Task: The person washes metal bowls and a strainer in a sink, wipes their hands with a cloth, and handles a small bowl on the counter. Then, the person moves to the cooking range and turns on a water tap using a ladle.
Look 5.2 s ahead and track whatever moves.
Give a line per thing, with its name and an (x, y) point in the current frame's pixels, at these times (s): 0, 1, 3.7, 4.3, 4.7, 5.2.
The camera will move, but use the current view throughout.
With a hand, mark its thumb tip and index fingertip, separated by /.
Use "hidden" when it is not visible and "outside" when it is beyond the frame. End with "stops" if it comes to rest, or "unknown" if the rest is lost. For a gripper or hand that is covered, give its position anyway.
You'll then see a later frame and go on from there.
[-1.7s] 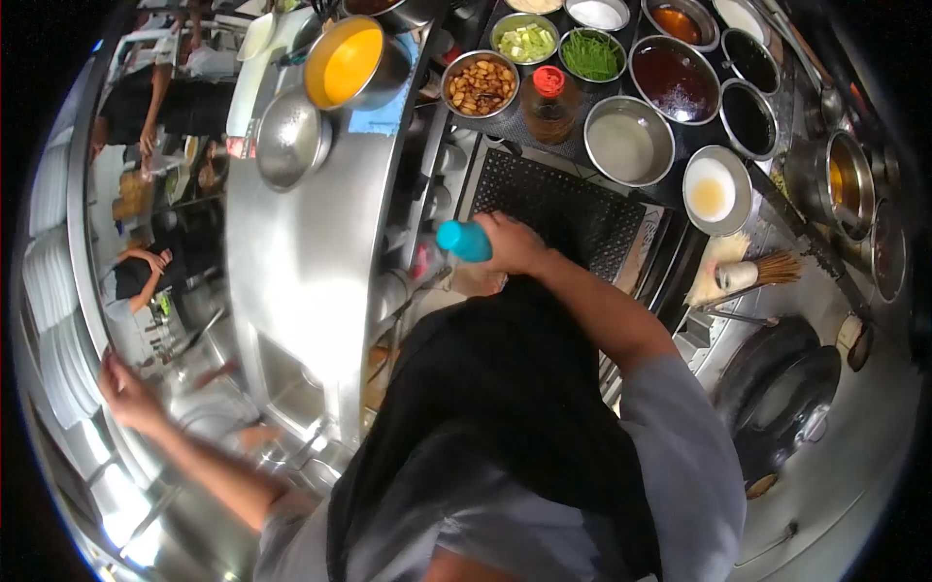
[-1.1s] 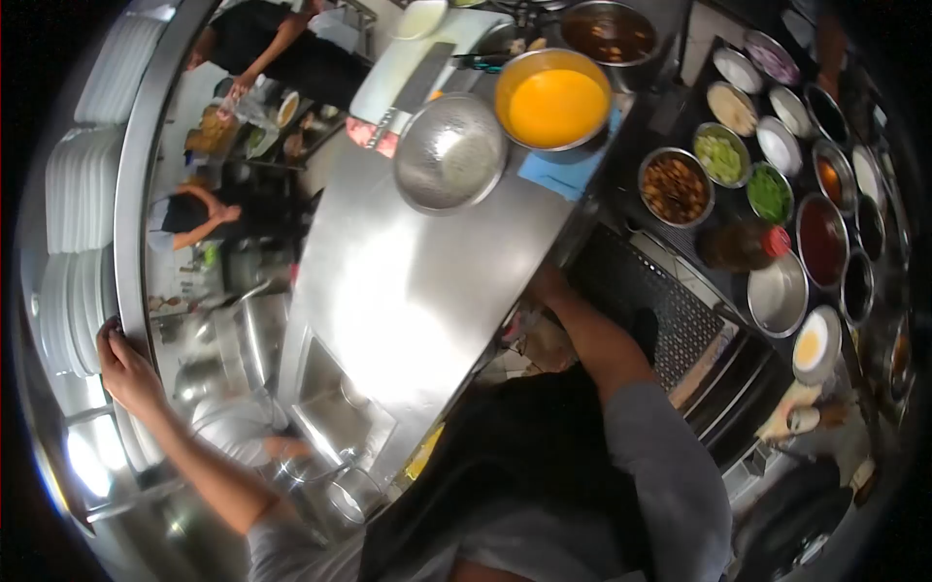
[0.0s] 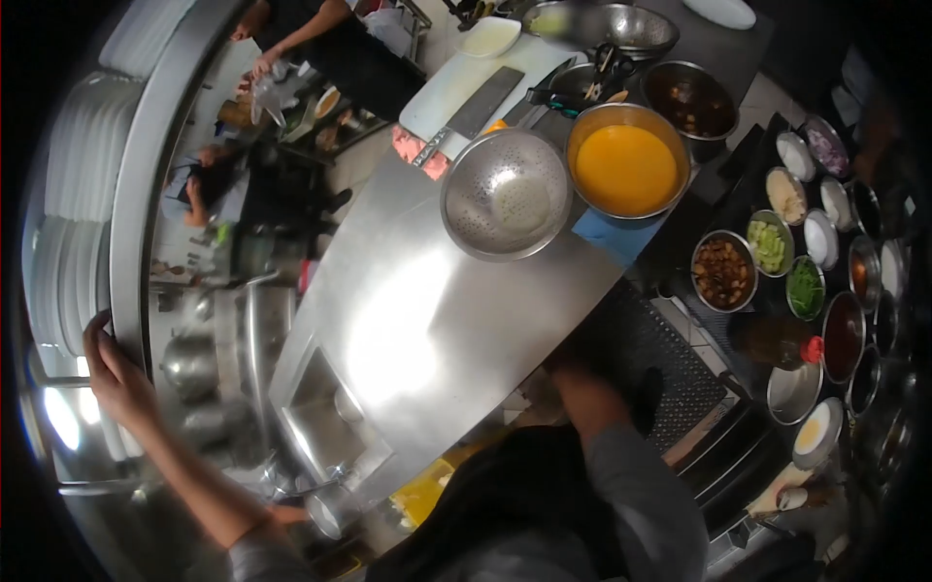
perforated metal strainer: (505, 194) (505, 194) (505, 194) (456, 250) (366, 353) (342, 351)
curved chrome faucet: hidden hidden hidden (289, 484) (299, 465) (303, 456)
left hand: (98, 334)/(100, 309) (93, 317)/(100, 302) (151, 465)/(149, 448) (328, 483)/(328, 478) (319, 455)/(325, 453) (337, 454)/(330, 465)
right hand: (514, 316)/(515, 294) (689, 410)/(688, 403) (548, 282)/(548, 279) (488, 271)/(491, 271) (383, 347)/(392, 346) (342, 341)/(351, 339)

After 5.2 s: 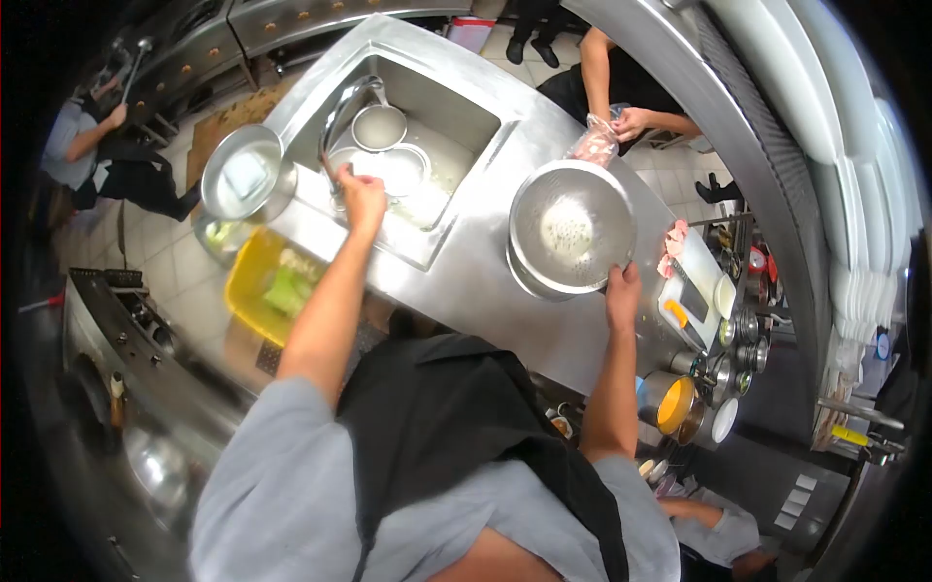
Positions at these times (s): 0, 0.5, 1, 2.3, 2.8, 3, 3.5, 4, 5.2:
perforated metal strainer: (572, 227) (436, 150) (415, 144) (424, 122) (393, 112) (395, 119) (416, 99) (389, 117) (413, 97)
curved chrome faucet: (338, 111) (341, 109) (349, 126) stops
left hand: (370, 174)/(339, 161) (375, 96)/(353, 77) (368, 105)/(387, 94) (340, 267)/(347, 258) (323, 287)/(328, 280) (327, 285)/(332, 278) (334, 278)/(341, 272) (332, 289)/(338, 283) (334, 289)/(340, 283)
right hand: (610, 260)/(608, 266) (485, 169)/(483, 169) (460, 161)/(454, 157) (463, 140)/(470, 143) (427, 139)/(427, 138) (431, 136)/(432, 139) (449, 128)/(456, 130) (428, 136)/(425, 139) (457, 122)/(457, 114)

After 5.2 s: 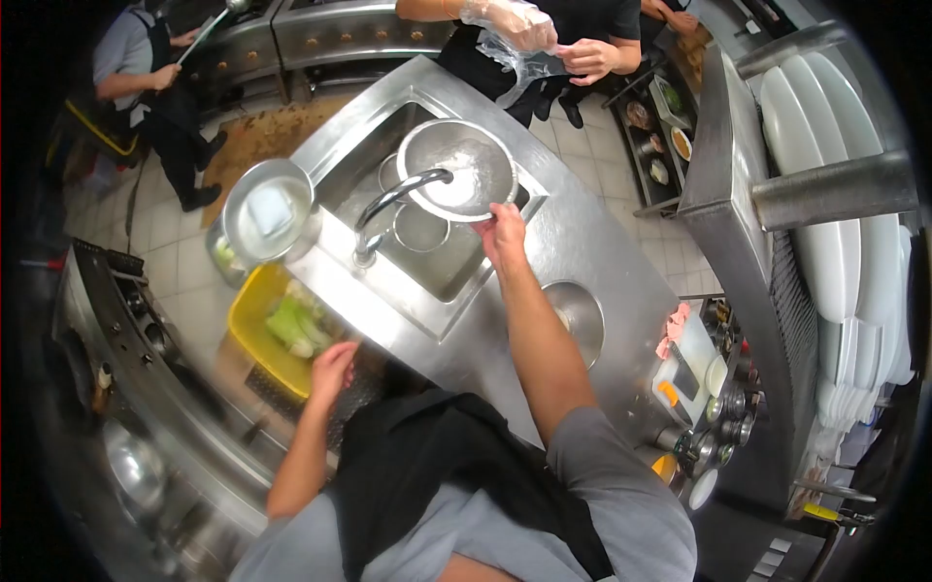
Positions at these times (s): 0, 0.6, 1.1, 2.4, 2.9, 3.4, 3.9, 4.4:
perforated metal strainer: (456, 170) (457, 181) (479, 204) (492, 175) (531, 117) (528, 109) (538, 110) (531, 125)
steel mixing bowl: (562, 326) (562, 326) (562, 326) (556, 329) (504, 262) (510, 254) (486, 217) (455, 226)
left hand: (350, 349)/(356, 343) (353, 353)/(358, 347) (363, 348)/(369, 343) (520, 333)/(520, 336) (476, 300)/(475, 301) (477, 289)/(477, 292) (452, 248)/(455, 250) (425, 249)/(424, 254)
right hand: (493, 201)/(494, 191) (498, 202)/(499, 202) (518, 202)/(524, 209) (519, 180)/(528, 187) (558, 134)/(569, 139) (564, 125)/(576, 134) (578, 125)/(588, 135) (572, 144)/(581, 156)

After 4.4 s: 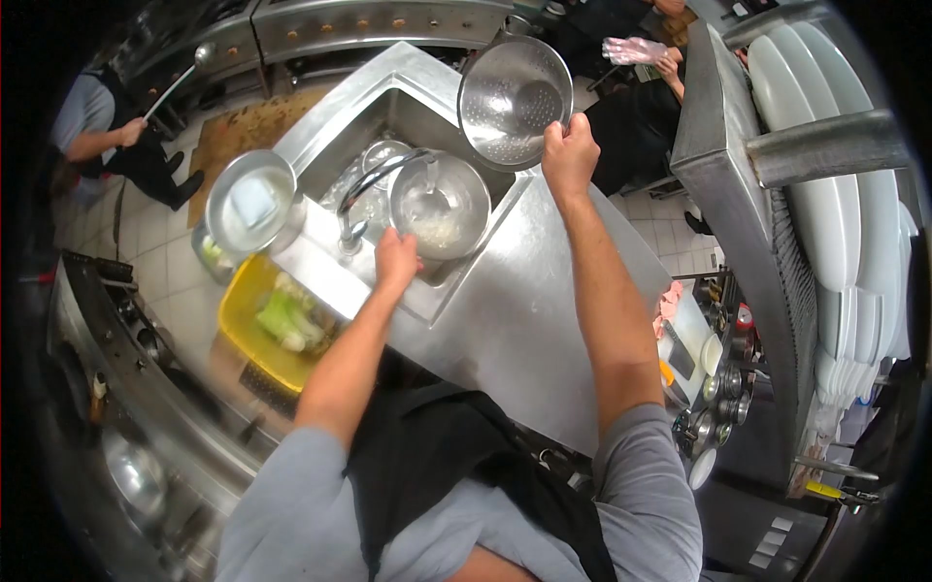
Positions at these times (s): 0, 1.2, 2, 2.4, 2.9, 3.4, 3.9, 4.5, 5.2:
perforated metal strainer: (514, 102) (578, 93) (536, 94) (554, 228) (560, 279) (557, 280) (625, 368) (648, 408) (648, 408)
steel mixing bowl: (440, 207) (463, 172) (513, 227) (515, 273) hidden hidden hidden hidden hidden
curved chrome faucet: (373, 175) (373, 175) (373, 175) (373, 175) (373, 175) (388, 156) (402, 149) (402, 149) hidden
left hand: (410, 233)/(410, 238) (431, 207)/(432, 209) (472, 262)/(472, 264) (482, 277)/(480, 279) (401, 232)/(400, 219) (430, 165)/(425, 162) (391, 210)/(390, 200) (398, 221)/(395, 210) (769, 465)/(782, 457)
right hand: (557, 120)/(567, 131) (605, 130)/(613, 144) (574, 143)/(587, 155) (585, 270)/(589, 267) (580, 318)/(575, 322) (574, 319)/(566, 320) (621, 406)/(616, 405) (631, 433)/(623, 428) (802, 473)/(812, 473)

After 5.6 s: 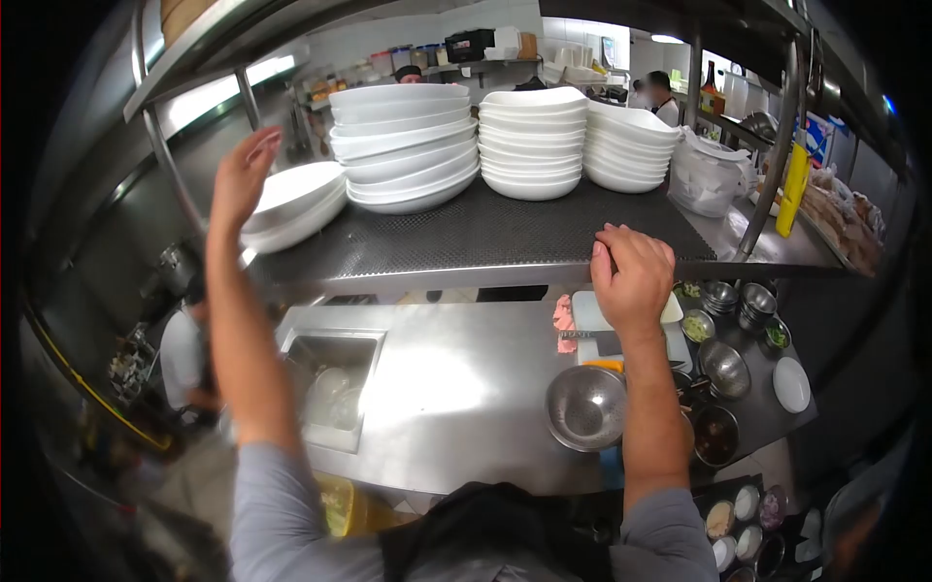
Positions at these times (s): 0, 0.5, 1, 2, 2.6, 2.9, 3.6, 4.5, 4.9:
pink cloth: hidden (453, 86) (380, 38) (534, 416) (555, 439) (553, 434) (563, 433) (525, 435) (676, 247)
left hand: (270, 138)/(275, 124) (431, 84)/(424, 85) (377, 9)/outside (527, 399)/(555, 393) (526, 412)/(543, 388) (534, 427)/(555, 401) (492, 402)/(541, 405) (516, 449)/(507, 401) (481, 420)/(484, 387)
right hand: (602, 244)/(608, 236) (604, 244)/(610, 239) (608, 245)/(612, 237) (525, 451)/(537, 421) (578, 433)/(569, 419) (560, 435)/(550, 419) (552, 436)/(554, 423) (523, 441)/(528, 424) (646, 244)/(647, 235)

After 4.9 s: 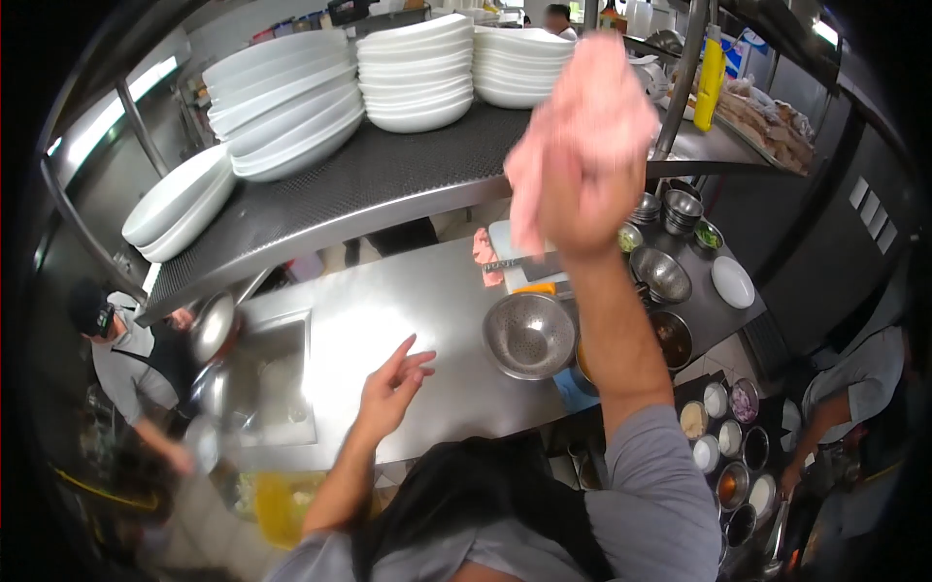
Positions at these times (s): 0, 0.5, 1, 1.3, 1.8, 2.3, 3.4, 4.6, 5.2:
pink cloth: (585, 128) (527, 60) stops
left hand: (420, 372)/(413, 336) (388, 367)/(395, 352) (371, 160)/(381, 127) (393, 194)/(407, 161) (453, 150)/(482, 123) (548, 96)/(558, 89) (549, 151)/(559, 143) stops
right hand: (550, 130)/(549, 120) (553, 135)/(551, 117) (524, 478)/(538, 463) (528, 541)/(527, 552) (521, 552)/(521, 560) (540, 536)/(542, 543) (551, 532)/(553, 536) (535, 531)/(540, 533) (540, 528)/(542, 532)

